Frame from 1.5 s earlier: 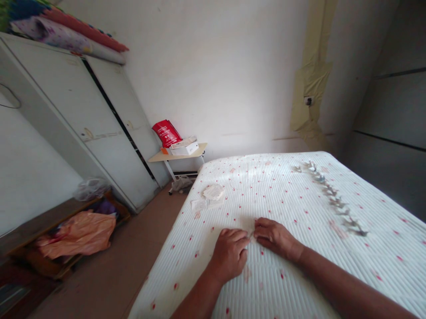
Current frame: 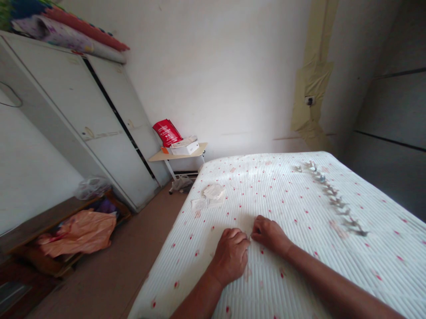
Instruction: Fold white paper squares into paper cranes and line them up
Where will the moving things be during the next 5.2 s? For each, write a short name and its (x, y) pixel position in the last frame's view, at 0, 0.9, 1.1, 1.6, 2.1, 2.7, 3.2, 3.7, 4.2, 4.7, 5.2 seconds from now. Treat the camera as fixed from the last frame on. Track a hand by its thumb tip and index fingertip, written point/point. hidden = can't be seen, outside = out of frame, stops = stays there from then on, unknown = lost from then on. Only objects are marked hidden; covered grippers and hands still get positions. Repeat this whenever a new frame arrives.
left hand: (246, 252)/(253, 250) (247, 251)/(254, 246) (247, 251)/(253, 246) (247, 251)/(253, 247) (247, 251)/(253, 247) (249, 237)/(251, 240) (253, 242)/(252, 238) (247, 238)/(251, 238) (247, 238)/(251, 242) (247, 242)/(250, 245) (243, 242)/(250, 245)
right hand: (256, 234)/(256, 236) (263, 232)/(258, 233) (264, 229)/(259, 231) (260, 234)/(255, 230) (261, 233)/(255, 229) (258, 229)/(252, 235) (265, 234)/(261, 239) (258, 236)/(254, 240) (255, 236)/(255, 241) (256, 231)/(254, 234) (255, 230)/(255, 234)

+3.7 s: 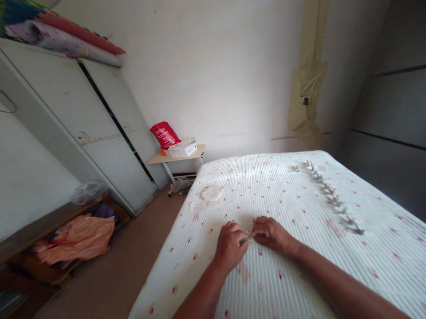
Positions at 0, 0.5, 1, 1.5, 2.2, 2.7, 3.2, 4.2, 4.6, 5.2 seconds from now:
left hand: (246, 240)/(249, 239) (245, 240)/(250, 243) (246, 243)/(249, 246) (241, 244)/(248, 246) (244, 248)/(251, 245) (244, 249)/(252, 245) (243, 249)/(253, 244) (241, 241)/(249, 241) stops

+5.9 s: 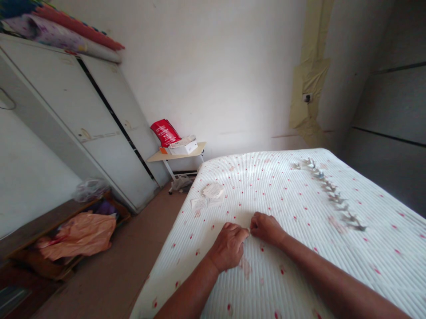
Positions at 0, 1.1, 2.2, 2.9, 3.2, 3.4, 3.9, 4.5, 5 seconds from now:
left hand: (240, 244)/(250, 238) (245, 247)/(253, 242) (244, 235)/(248, 239) (244, 228)/(250, 229) (244, 227)/(248, 228) (245, 226)/(248, 227) (247, 224)/(247, 224) (242, 224)/(246, 222) (248, 227)/(250, 225)
right hand: (255, 230)/(254, 231) (257, 230)/(254, 228) (257, 228)/(249, 224) (260, 227)/(256, 226) (258, 225)/(256, 225) (260, 222)/(257, 224) stops

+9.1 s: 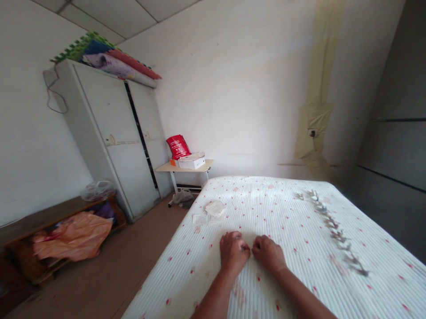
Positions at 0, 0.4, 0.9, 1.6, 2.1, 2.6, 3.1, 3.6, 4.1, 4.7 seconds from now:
left hand: (247, 251)/(248, 251) (246, 249)/(250, 251) (254, 257)/(252, 255) (248, 254)/(251, 258) (244, 254)/(248, 260) (243, 255)/(249, 259) (244, 257)/(249, 257) (246, 254)/(248, 259) (243, 255)/(247, 257) (243, 251)/(246, 255)
right hand: (258, 247)/(257, 250) (260, 247)/(254, 249) (260, 256)/(253, 257) (254, 253)/(255, 258) (251, 254)/(253, 259) (260, 257)/(254, 257) (257, 255)/(252, 258) (255, 254)/(251, 257) (252, 250)/(252, 258) (254, 248)/(250, 252)

